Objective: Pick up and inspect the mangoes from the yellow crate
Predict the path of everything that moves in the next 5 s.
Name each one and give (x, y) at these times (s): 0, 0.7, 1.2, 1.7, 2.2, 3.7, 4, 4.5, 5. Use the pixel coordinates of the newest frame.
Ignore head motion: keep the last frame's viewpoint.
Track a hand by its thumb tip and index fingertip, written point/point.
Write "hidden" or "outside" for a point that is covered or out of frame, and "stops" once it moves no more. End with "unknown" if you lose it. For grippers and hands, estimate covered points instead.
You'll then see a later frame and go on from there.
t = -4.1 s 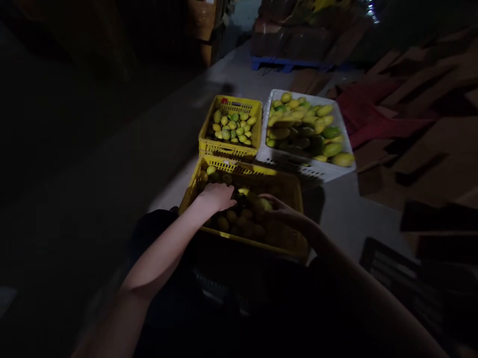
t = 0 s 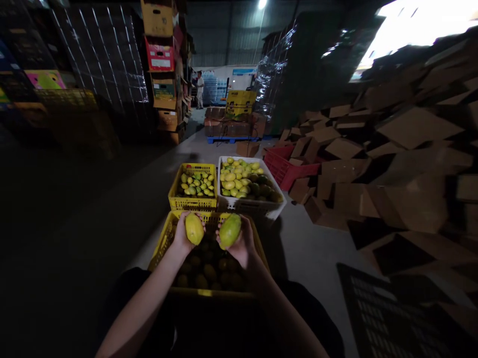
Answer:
large green mango: (230, 231) (222, 229) (218, 228) (218, 229) (221, 225) hidden (229, 221) (225, 223) (225, 218)
yellow mango: (194, 229) (198, 225) (200, 226) (200, 221) (200, 220) (196, 211) (194, 214) (197, 220) (199, 214)
left hand: (192, 213)/(197, 214) (194, 210)/(198, 208) (194, 207)/(196, 214) (197, 211)/(202, 209) (194, 213)/(200, 208) (190, 205)/(198, 201) (188, 203)/(202, 207) (193, 210)/(204, 211) (202, 210)/(196, 205)
right hand: (237, 216)/(227, 220) (227, 214)/(222, 216) (224, 216)/(220, 215) (220, 215)/(217, 217) (225, 213)/(223, 215) unknown

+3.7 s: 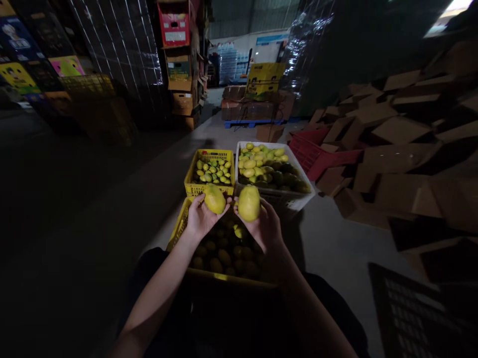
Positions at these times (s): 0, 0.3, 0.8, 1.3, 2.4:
left hand: (207, 193)/(216, 190) (205, 191)/(220, 195) (210, 198)/(222, 199) (220, 198)/(213, 193) (211, 200)/(221, 193)

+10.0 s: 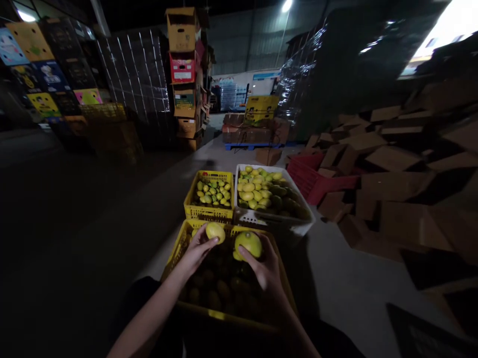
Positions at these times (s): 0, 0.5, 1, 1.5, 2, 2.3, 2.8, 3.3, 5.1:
small yellow mango: (215, 233) (219, 237) (213, 237) (218, 243) (216, 242) (215, 244) (218, 241) (218, 236) (211, 244)
left hand: (218, 239)/(215, 225) (226, 244)/(220, 228) (213, 233)/(215, 234) (214, 236)/(225, 245) (211, 235)/(222, 243) (215, 237)/(218, 240) (228, 251)/(218, 233) (214, 236)/(212, 231) (206, 232)/(214, 233)
right hand: (239, 245)/(248, 235) (236, 248)/(251, 231) (250, 236)/(242, 238) (248, 237)/(235, 249) (249, 237)/(237, 250) (245, 242)/(243, 242) (234, 253)/(248, 234) (246, 249)/(244, 237) unknown

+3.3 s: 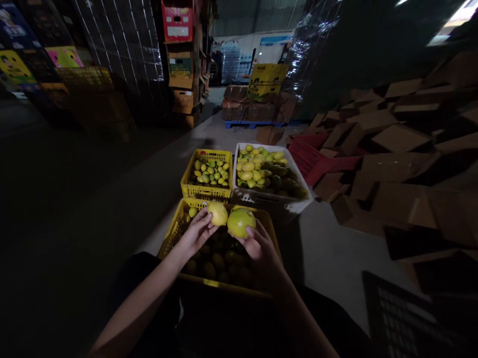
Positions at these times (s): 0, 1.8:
small yellow mango: (217, 214) (209, 221)

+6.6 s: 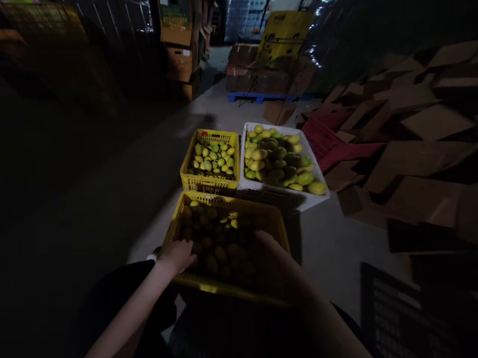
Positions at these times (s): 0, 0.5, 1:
left hand: (195, 253)/(193, 247) (186, 253)/(183, 247) (190, 249)/(188, 243)

